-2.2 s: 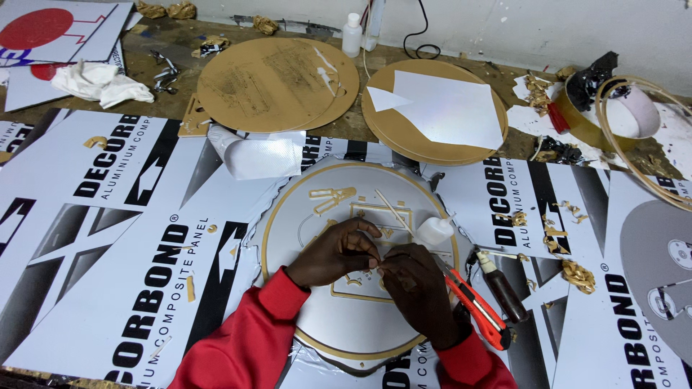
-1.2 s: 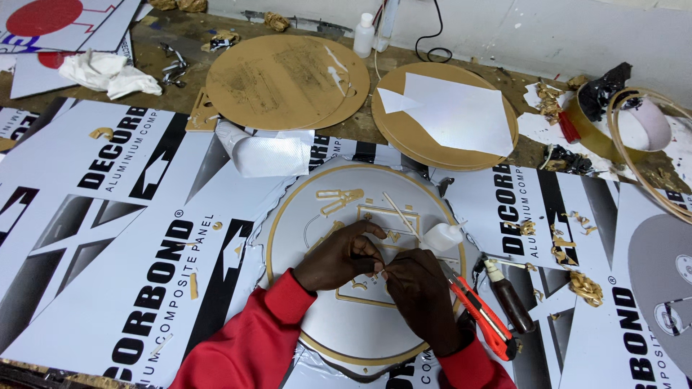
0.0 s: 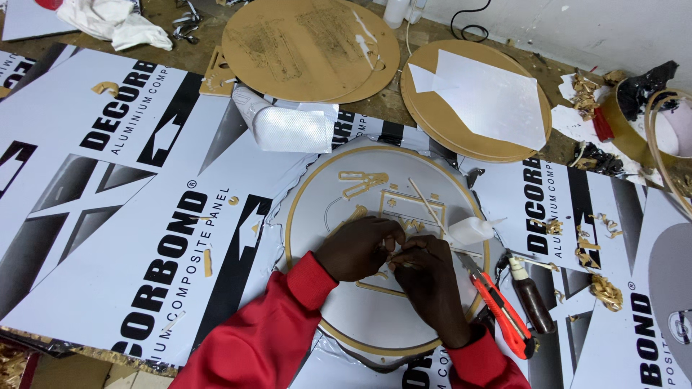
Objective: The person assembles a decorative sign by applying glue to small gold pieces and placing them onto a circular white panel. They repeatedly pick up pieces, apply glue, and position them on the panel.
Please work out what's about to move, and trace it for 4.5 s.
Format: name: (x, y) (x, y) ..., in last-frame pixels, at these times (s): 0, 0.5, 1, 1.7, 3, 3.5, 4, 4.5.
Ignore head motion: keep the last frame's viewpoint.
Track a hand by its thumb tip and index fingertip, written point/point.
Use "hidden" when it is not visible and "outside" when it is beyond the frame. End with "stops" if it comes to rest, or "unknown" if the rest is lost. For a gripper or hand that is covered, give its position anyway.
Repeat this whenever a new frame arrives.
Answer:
left hand: (379, 254)/(399, 248) (402, 252)/(401, 240) (397, 253)/(400, 235) (391, 250)/(399, 238) (384, 250)/(399, 247) stops
right hand: (391, 267)/(391, 263) (401, 259)/(401, 253) (404, 260)/(402, 256) (399, 264)/(398, 262) (392, 265)/(391, 263) stops

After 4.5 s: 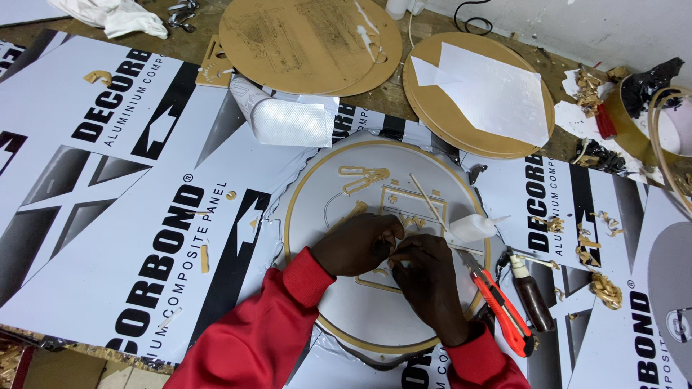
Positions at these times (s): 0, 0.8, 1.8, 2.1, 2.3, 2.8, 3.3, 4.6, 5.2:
right hand: (392, 260)/(391, 258) (398, 260)/(395, 254) (406, 262)/(401, 260) (404, 261)/(400, 258) (404, 261)/(400, 257) (403, 261)/(399, 258) (401, 262)/(398, 257) (397, 260)/(393, 258) (387, 258)/(389, 260)

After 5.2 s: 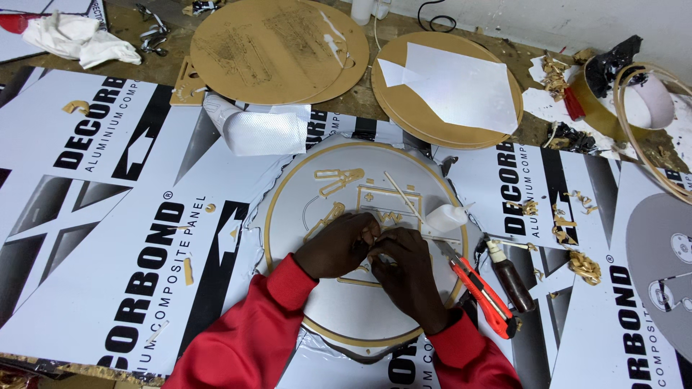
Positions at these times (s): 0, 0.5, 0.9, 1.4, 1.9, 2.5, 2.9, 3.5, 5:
small gold piece: (371, 249) (371, 250) (371, 248) (371, 241) (370, 241) (369, 241) (375, 240) (374, 223) (371, 245)
white glue bottle with nozzle: (447, 218) (447, 218) (447, 218) (447, 218) (447, 218) (447, 218) (447, 218) (449, 215) (428, 241)
left hand: (367, 241)/(379, 239) (368, 246)/(374, 238) (364, 239)/(376, 240) (362, 245)/(376, 242) (363, 249)/(375, 244) (365, 252)/(373, 242) (369, 243)/(378, 238) (374, 226)/(376, 204) (368, 250)/(370, 235)
right hand: (366, 256)/(368, 258) (367, 258)/(368, 258) (377, 258)/(373, 251) (390, 255)/(388, 254) (443, 237)/(444, 234) (500, 231)/(496, 231) (511, 245)/(505, 236) (439, 218)/(451, 195) (426, 238)/(430, 237)

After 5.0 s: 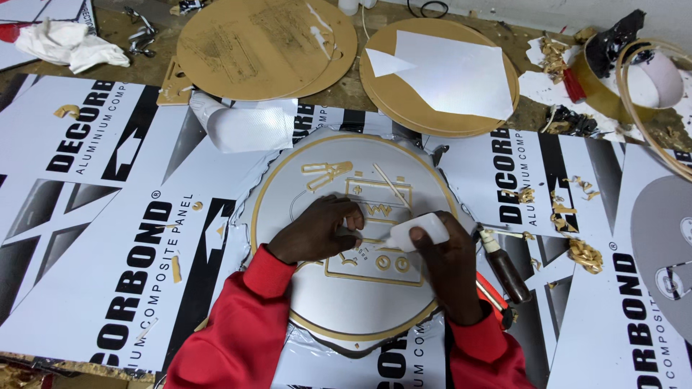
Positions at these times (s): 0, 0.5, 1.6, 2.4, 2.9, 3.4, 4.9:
white glue bottle with nozzle: (417, 232) (434, 229) (408, 233) (402, 235) (402, 235) (404, 234) (417, 227)
left hand: (357, 243)/(358, 228) (365, 249)/(372, 241) (354, 226)/(362, 223) stops
right hand: (414, 228)/(419, 228) (431, 218)/(435, 224) (397, 228)/(406, 227) (391, 236)/(403, 230) (392, 235)/(403, 232) (394, 234)/(404, 230) (416, 219)/(414, 225)

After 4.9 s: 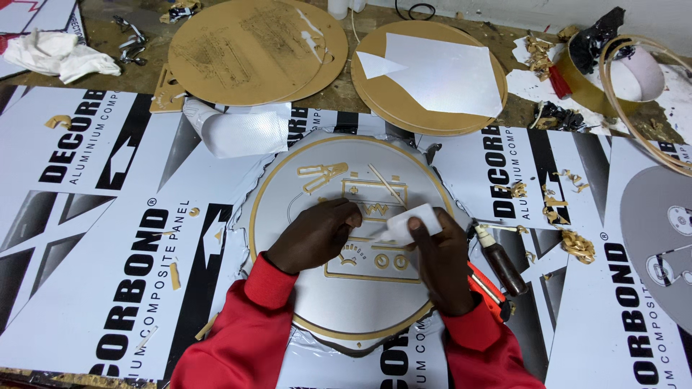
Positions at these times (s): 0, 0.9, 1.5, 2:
small gold piece: (354, 228) (366, 227) (371, 234) (376, 238)
white glue bottle with nozzle: (412, 225) (435, 207) stops
red utility knife: (486, 289) (486, 289) (484, 297) (438, 305)
left hand: (349, 227)/(356, 228) (360, 230)/(361, 220) (365, 237)/(362, 224) (373, 242)/(368, 229)
right hand: (411, 217)/(410, 223) (429, 216)/(444, 203) (438, 258)/(442, 242) (396, 253)/(401, 235)

